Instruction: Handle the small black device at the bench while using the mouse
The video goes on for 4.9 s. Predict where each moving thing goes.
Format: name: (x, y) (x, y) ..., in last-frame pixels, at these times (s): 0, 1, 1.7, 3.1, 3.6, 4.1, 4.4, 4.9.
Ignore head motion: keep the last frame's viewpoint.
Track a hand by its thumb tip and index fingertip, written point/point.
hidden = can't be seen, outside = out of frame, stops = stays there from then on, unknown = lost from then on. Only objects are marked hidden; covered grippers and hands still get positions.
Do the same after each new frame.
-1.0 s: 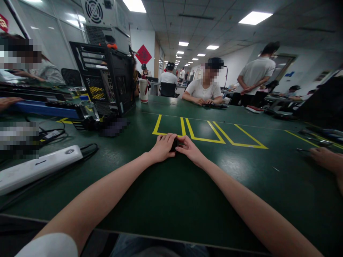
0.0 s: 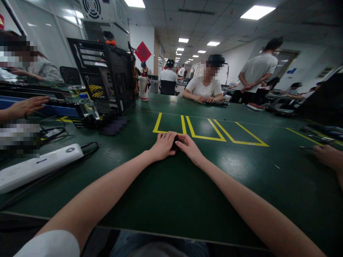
black computer mouse: (174, 143) (174, 143) (168, 135) hidden hidden (95, 170) (165, 142) (178, 149)
left hand: (174, 150)/(178, 136) (175, 150)/(178, 135) (175, 141)/(171, 128) unknown
right hand: (177, 142)/(178, 137) (178, 144)/(178, 137) (187, 143)/(188, 137) unknown

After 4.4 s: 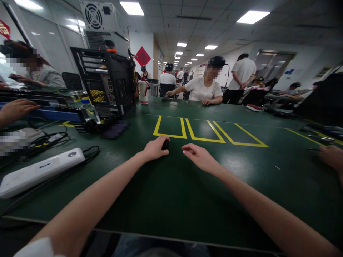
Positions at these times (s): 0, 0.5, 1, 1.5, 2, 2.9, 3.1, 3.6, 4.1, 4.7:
black computer mouse: (165, 145) (177, 151) stops
left hand: (167, 151)/(169, 141) (180, 160)/(184, 140) (180, 159)/(183, 142) stops
right hand: (186, 152)/(183, 150) (183, 151)/(182, 143) (183, 153)/(182, 148) (182, 154)/(181, 147) (182, 151)/(181, 145) (183, 152)/(183, 147) stops

